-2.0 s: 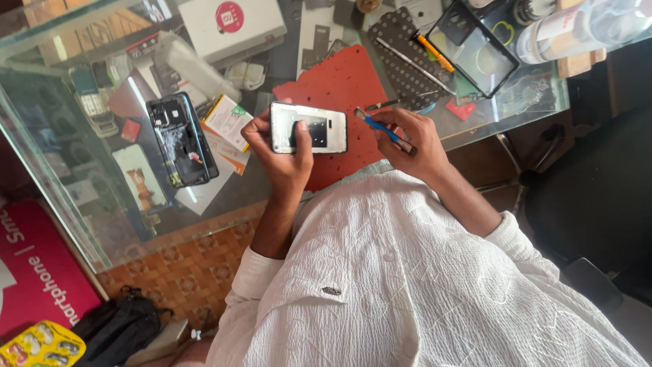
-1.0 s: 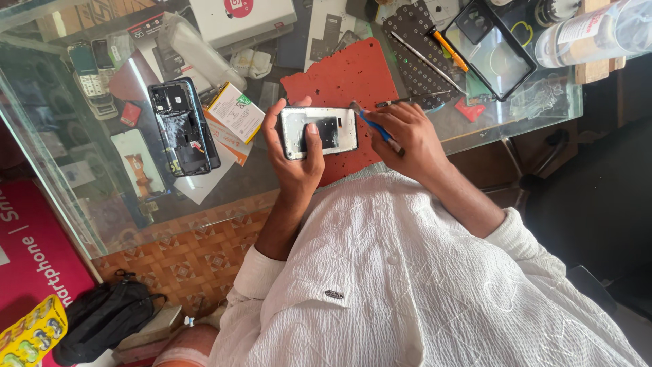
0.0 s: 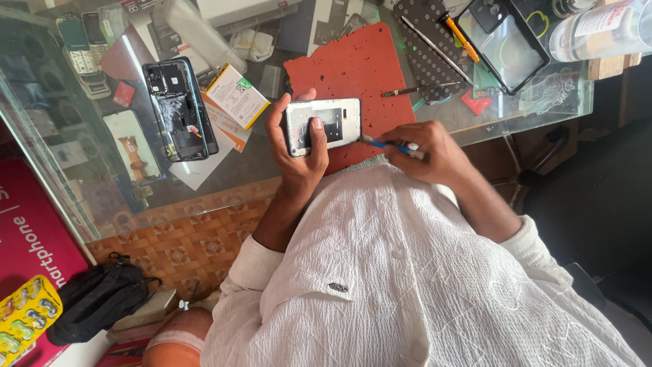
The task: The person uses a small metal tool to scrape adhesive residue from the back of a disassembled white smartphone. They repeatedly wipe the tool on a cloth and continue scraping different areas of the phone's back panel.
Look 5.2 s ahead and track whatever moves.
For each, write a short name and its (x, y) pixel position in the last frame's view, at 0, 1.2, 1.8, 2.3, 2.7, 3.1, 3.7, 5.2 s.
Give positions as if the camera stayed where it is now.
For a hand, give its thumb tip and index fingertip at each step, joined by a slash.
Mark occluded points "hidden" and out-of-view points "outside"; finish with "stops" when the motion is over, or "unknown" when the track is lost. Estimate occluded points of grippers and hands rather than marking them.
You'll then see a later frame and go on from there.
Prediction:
white smartphone frame: (324, 125) (306, 123) (316, 118) (315, 116) (314, 116) (314, 115) (284, 88) (286, 92)
blue-handled brush: (389, 145) hidden (425, 49) stops
small grimy needle-tip bottle: hidden outside (366, 87) (361, 88) (360, 88) (369, 100) (385, 139) (393, 115)
left hand: (317, 121)/(287, 96) (302, 95)/(297, 88) (306, 87)/(300, 84) (306, 87)/(299, 89) (306, 86)/(299, 89) (304, 85)/(299, 84) (270, 77)/(258, 63) (274, 81)/(260, 66)
right hand: (388, 152)/(380, 140) outside (361, 99)/(364, 63) (357, 99)/(362, 68) (354, 100)/(358, 68) (364, 111)/(369, 82) (382, 152)/(383, 122) (387, 125)/(392, 95)

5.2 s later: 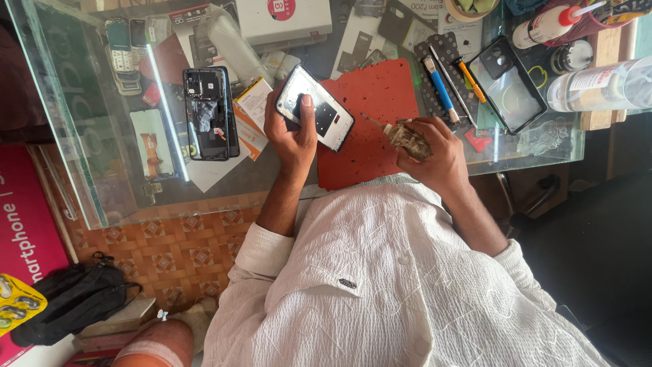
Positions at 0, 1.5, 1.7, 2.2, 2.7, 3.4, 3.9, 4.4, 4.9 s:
white smartphone frame: (315, 108) (335, 128) (333, 127) (335, 129) (335, 123) (332, 118) (333, 117) (333, 114) (341, 121)
small grimy needle-tip bottle: (409, 141) (503, 14) (506, 12) (499, 13) (496, 19) (496, 19) (496, 19) (496, 19) hidden
small metal scraping tool: (414, 118) (414, 118) (414, 118) (414, 118) (404, 116) (389, 114) (376, 108) stops
left hand: (305, 97)/(295, 82) (355, 147)/(313, 91) (356, 149)/(308, 93) (359, 152)/(312, 94) (359, 149)/(314, 86) (357, 145)/(308, 82) (359, 143)/(312, 81) (359, 141)/(310, 80) (366, 148)/(323, 85)
right hand: (400, 150)/(408, 123) (488, 26)/(521, 9) (497, 23)/(532, 7) (497, 30)/outside (427, 118)/(421, 109) (395, 121)/(390, 111) (378, 116)/(371, 108) (381, 120)/(371, 107) (387, 122)/(377, 110)

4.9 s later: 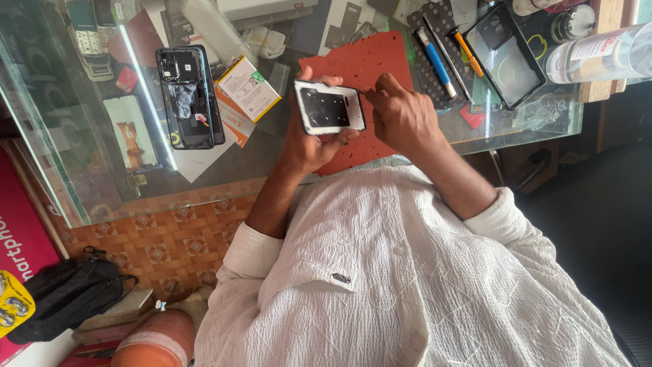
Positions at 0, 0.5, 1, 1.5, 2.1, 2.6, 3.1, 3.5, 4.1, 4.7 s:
white smartphone frame: (330, 108) (342, 117) (327, 108) (325, 103) (322, 101) (322, 98) (323, 99) (323, 98) (323, 100) (333, 109)
small metal scraping tool: (367, 93) (370, 120) (389, 89) (381, 93) (375, 91) (371, 92) (376, 93) (374, 92) stops
left hand: (358, 137)/(308, 70) (365, 141)/(330, 83) (353, 130)/(299, 72) (349, 127)/(292, 67) (345, 123)/(291, 67) (344, 122)/(290, 66) (343, 119)/(291, 66) (343, 117)/(290, 65) (343, 118)/(292, 65) (358, 135)/(307, 73)
right hand: (379, 107)/(369, 94) (389, 131)/(372, 125) (387, 92)/(379, 86) (377, 104)/(368, 90) (375, 109)/(365, 88) (378, 112)/(365, 89) (379, 108)/(369, 90) (381, 107)/(369, 88) (371, 107)/(365, 92) (375, 107)/(370, 91)

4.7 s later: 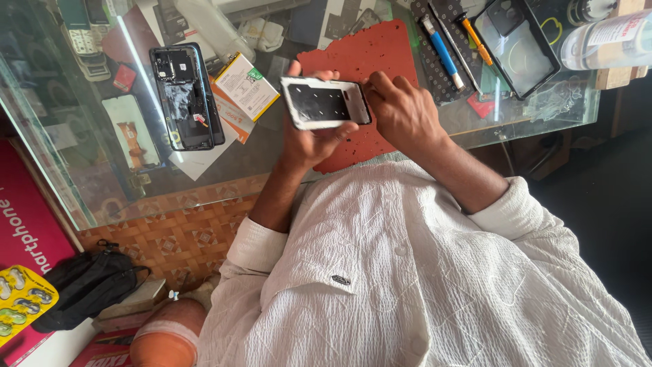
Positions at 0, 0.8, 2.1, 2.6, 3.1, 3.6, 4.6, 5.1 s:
white smartphone frame: (326, 103) (344, 127) (327, 102) (326, 102) (328, 103) (338, 112) (340, 117) (335, 108)
blue-handled brush: (442, 52) (442, 52) (439, 36) (405, 73) (399, 86) (400, 100) (412, 111) (414, 110)
small metal scraping tool: (366, 86) hidden (435, 62) stops
left hand: (353, 130)/(297, 66) (369, 149)/(323, 105) (353, 131)/(302, 71) (351, 126)/(300, 68) (357, 126)/(304, 68) (364, 135)/(317, 83) (367, 140)/(323, 96) (346, 120)/(305, 66)
right hand: (372, 99)/(366, 83) (409, 107)/(397, 98) (449, 48)/(454, 46) (409, 77)/(412, 73) (391, 97)/(381, 78) (394, 110)/(376, 90) (420, 123)/(410, 101) (408, 115)/(398, 105)

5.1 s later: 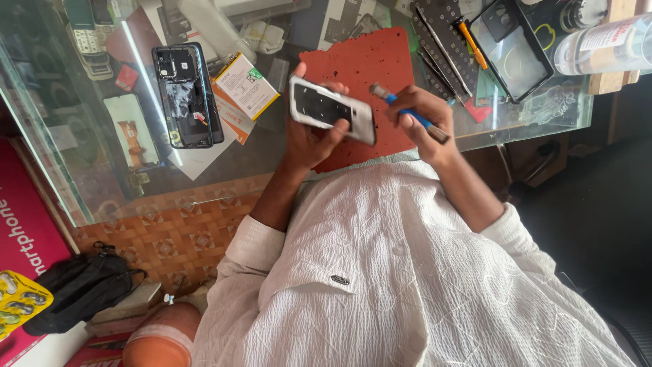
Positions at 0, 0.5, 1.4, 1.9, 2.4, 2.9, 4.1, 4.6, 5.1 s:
white smartphone frame: (332, 110) (321, 99) (321, 99) (320, 99) (321, 99) (322, 97) (314, 106) (314, 104) (338, 79)
blue-handled brush: (410, 113) (392, 126) (396, 121) (392, 119) (386, 114) (397, 122) (378, 99) (388, 124) (444, 52)
left hand: (343, 123)/(303, 70) (317, 87)/(299, 52) (318, 90)/(301, 53) (317, 88)/(302, 53) (318, 89)/(301, 53) (318, 87)/(302, 53) (330, 100)/(297, 70) (329, 97)/(303, 69) (319, 131)/(311, 85)
right hand: (403, 118)/(393, 108) (388, 129)/(382, 121) (389, 124)/(384, 120) (383, 119)/(381, 115) (377, 116)/(376, 109) (388, 120)/(389, 121) (370, 100)/(369, 89) (378, 128)/(372, 119) (423, 93)/(433, 61)

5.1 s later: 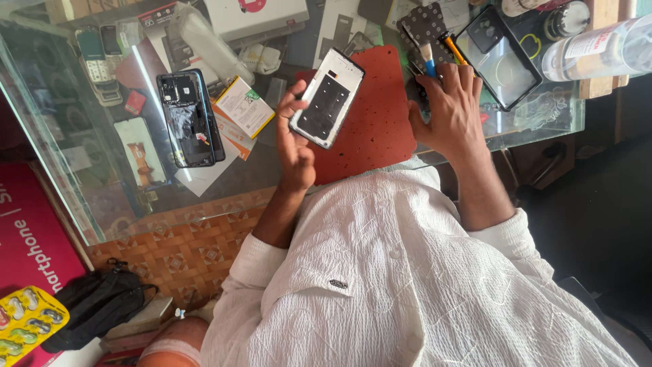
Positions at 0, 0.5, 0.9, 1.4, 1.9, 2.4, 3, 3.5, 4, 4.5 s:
white smartphone frame: (328, 98) (331, 121) (322, 115) (321, 115) (321, 114) (324, 113) (322, 108) (321, 109) (322, 116) (326, 117)
small grimy needle-tip bottle: hidden outside (407, 56) (369, 96) (369, 99) (408, 170) (406, 167) (420, 156) hidden hidden
small metal scraping tool: (421, 82) (421, 82) (421, 82) (421, 82) (421, 82) (421, 82) (421, 82) (421, 82) (421, 82) (407, 73)
left hand: (312, 146)/(304, 104) (329, 118)/(315, 100) (324, 110)/(306, 80) (321, 110)/(294, 68) (321, 109)/(295, 67) (323, 107)/(305, 74) (321, 108)/(294, 76) (320, 108)/(294, 75) (322, 110)/(301, 71) (323, 115)/(297, 56)
right hand: (413, 106)/(419, 76) (469, 0)/outside (407, 67)/(414, 30) (362, 108)/(366, 76) (362, 110)/(365, 77) (402, 184)/(401, 154) (399, 181)/(398, 150) (413, 170)/(413, 141) (448, 20)/(461, 12) (434, 7)/(445, 3)

